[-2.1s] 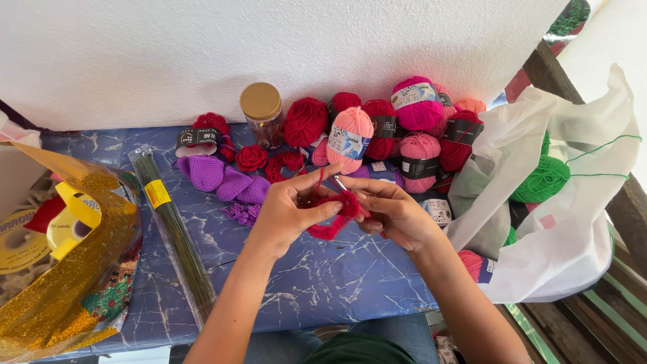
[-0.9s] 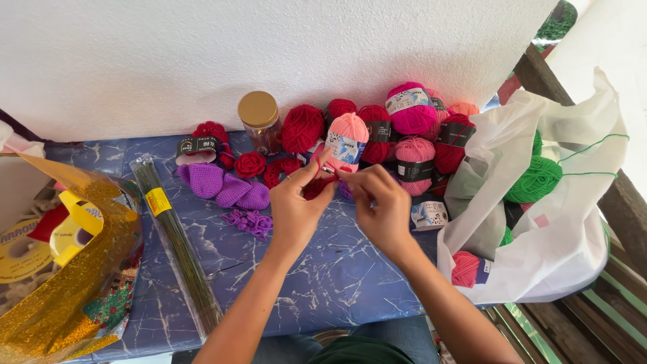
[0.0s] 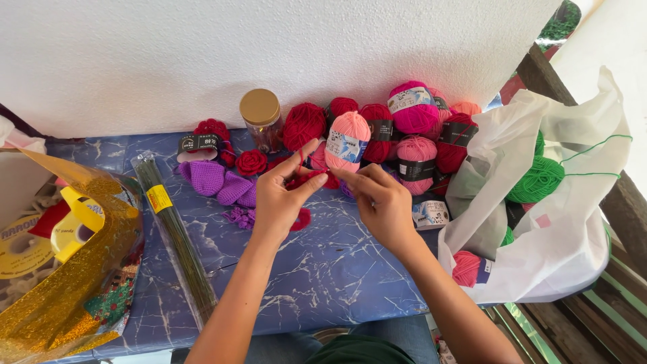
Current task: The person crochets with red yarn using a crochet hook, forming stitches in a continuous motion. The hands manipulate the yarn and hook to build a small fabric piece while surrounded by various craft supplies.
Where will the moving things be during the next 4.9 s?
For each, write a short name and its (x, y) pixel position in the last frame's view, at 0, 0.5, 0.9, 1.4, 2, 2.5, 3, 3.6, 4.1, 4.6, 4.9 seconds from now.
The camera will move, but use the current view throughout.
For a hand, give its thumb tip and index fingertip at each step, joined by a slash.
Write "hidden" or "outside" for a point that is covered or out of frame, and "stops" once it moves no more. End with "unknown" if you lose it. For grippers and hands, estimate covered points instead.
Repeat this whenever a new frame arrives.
red crocheted piece: (321, 182) (331, 187) (328, 185) (326, 182) (329, 187) (321, 189) (328, 186) (334, 186) (325, 188) stops
left hand: (325, 177)/(311, 142) (333, 183)/(323, 151) (329, 179)/(315, 148) (323, 176)/(316, 159) (334, 184)/(323, 158) (337, 187)/(335, 159) (329, 181)/(320, 159) (333, 182)/(328, 155) (343, 186)/(332, 152) (327, 179)/(323, 153) (332, 181)/(333, 167)
right hand: (352, 184)/(336, 173) (348, 183)/(333, 171) (341, 180)/(344, 169) (353, 182)/(341, 170) (349, 184)/(335, 166) (346, 183)/(344, 175) (360, 180)/(345, 172) (354, 181)/(345, 165) (348, 183)/(347, 176) (348, 183)/(331, 170) (337, 179)/(336, 173)

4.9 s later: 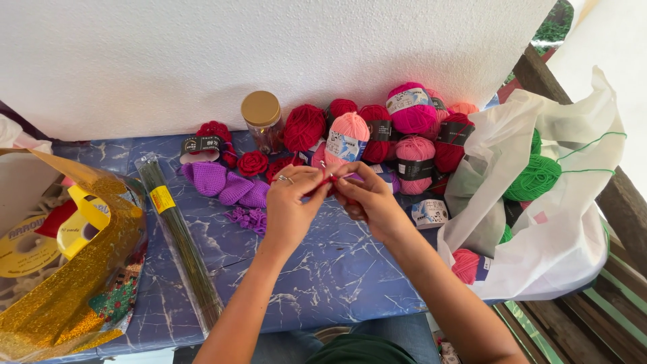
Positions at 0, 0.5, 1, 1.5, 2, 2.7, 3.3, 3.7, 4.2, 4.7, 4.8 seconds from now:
red crocheted piece: (330, 188) (325, 184) (330, 190) (325, 197) (327, 197) (320, 189) (319, 191) (323, 198) (326, 199) (319, 197) (325, 196)
crochet hook: (334, 179) (337, 174) (343, 184) (339, 183) (343, 190) (334, 183) (341, 187) (338, 191) (337, 183) stops
left hand: (333, 184)/(334, 169) (324, 178)/(315, 157) (331, 186)/(322, 161) (327, 192)/(314, 157) (327, 199)/(330, 173) (333, 193)/(324, 166) (320, 191)/(313, 161) (328, 197)/(318, 166) (334, 194)/(326, 169) (322, 190)/(315, 170) (326, 190)/(321, 175)
right hand: (338, 182)/(337, 175) (351, 182)/(341, 171) (350, 190)/(336, 175) stops

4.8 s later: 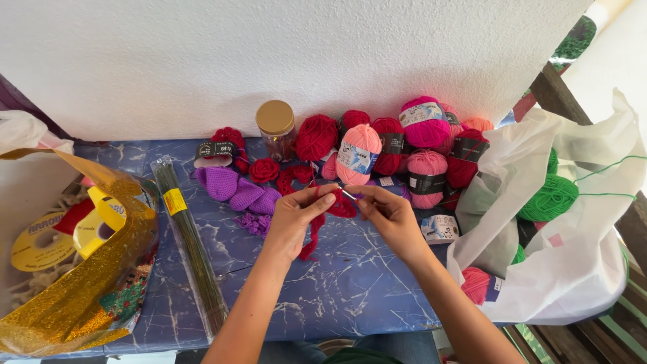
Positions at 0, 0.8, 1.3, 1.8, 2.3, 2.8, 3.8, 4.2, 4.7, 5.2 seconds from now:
red crocheted piece: (335, 205) (334, 209) (346, 209) (338, 213) (341, 209) (348, 215) (348, 209) (339, 213) (347, 214) (343, 209)
crochet hook: (351, 196) hidden hidden (349, 202) (351, 194) (350, 196) (368, 198) (357, 204) (363, 197) (357, 200)
left hand: (337, 199)/(331, 184) (336, 190)/(333, 185) (353, 193)/(350, 188) (344, 194)/(341, 187) (351, 205)/(340, 176) (353, 208)/(357, 196) (350, 221)/(342, 181) (353, 210)/(340, 169) (351, 213)/(350, 175) (342, 203)/(340, 180)
right hand: (357, 202)/(347, 188) (193, 363)/(179, 336) (356, 237)/(358, 201) (365, 212)/(352, 196) (359, 202)/(346, 183) (360, 204)/(355, 194) (358, 216)/(360, 217) (348, 223)/(349, 220) (364, 210)/(360, 191) (377, 211)/(363, 199)

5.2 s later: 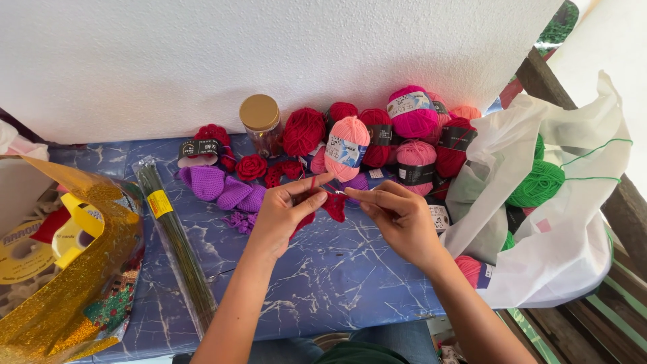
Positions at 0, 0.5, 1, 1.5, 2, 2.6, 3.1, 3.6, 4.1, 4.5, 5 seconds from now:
crochet hook: (343, 193) (353, 196) (344, 201) (343, 190) (351, 198) (344, 193) (354, 198) (343, 194) (356, 198) (344, 194) (352, 192)
left hand: (328, 197)/(326, 174) (343, 216)/(335, 171) (337, 207)/(330, 172) (342, 204)/(336, 168) (333, 200)/(330, 172) (341, 204)/(333, 175) (331, 200)/(325, 176) (341, 208)/(338, 181) (337, 210)/(330, 178) (346, 218)/(339, 177) (341, 215)/(332, 174)
right hand: (364, 203)/(349, 192) (364, 206)/(352, 190) (369, 207)/(354, 202) (350, 200)/(351, 195) (358, 206)/(340, 190) (351, 200)/(354, 188) (361, 204)/(346, 185) (350, 202)/(350, 194) (364, 205)/(349, 189) (356, 204)/(344, 183) (356, 203)/(349, 193)

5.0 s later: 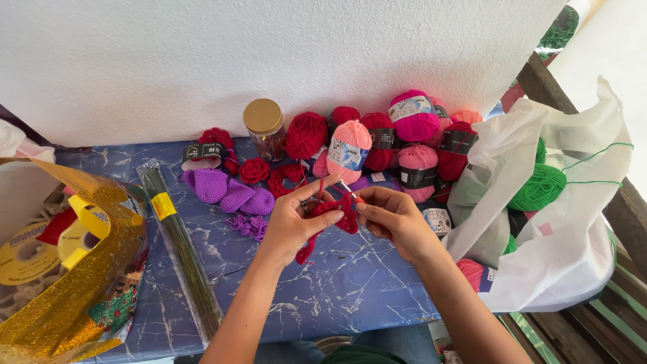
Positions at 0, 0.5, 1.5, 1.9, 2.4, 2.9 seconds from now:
left hand: (342, 218)/(333, 177) (347, 216)/(339, 180) (344, 210)/(354, 187) (343, 200)/(339, 179) (350, 203)/(346, 176) (341, 199)/(336, 172)
right hand: (357, 206)/(350, 196) (351, 212)/(352, 208) (353, 206)/(347, 195) (372, 206)/(354, 198) (356, 205)/(354, 197) (367, 207)/(348, 188)

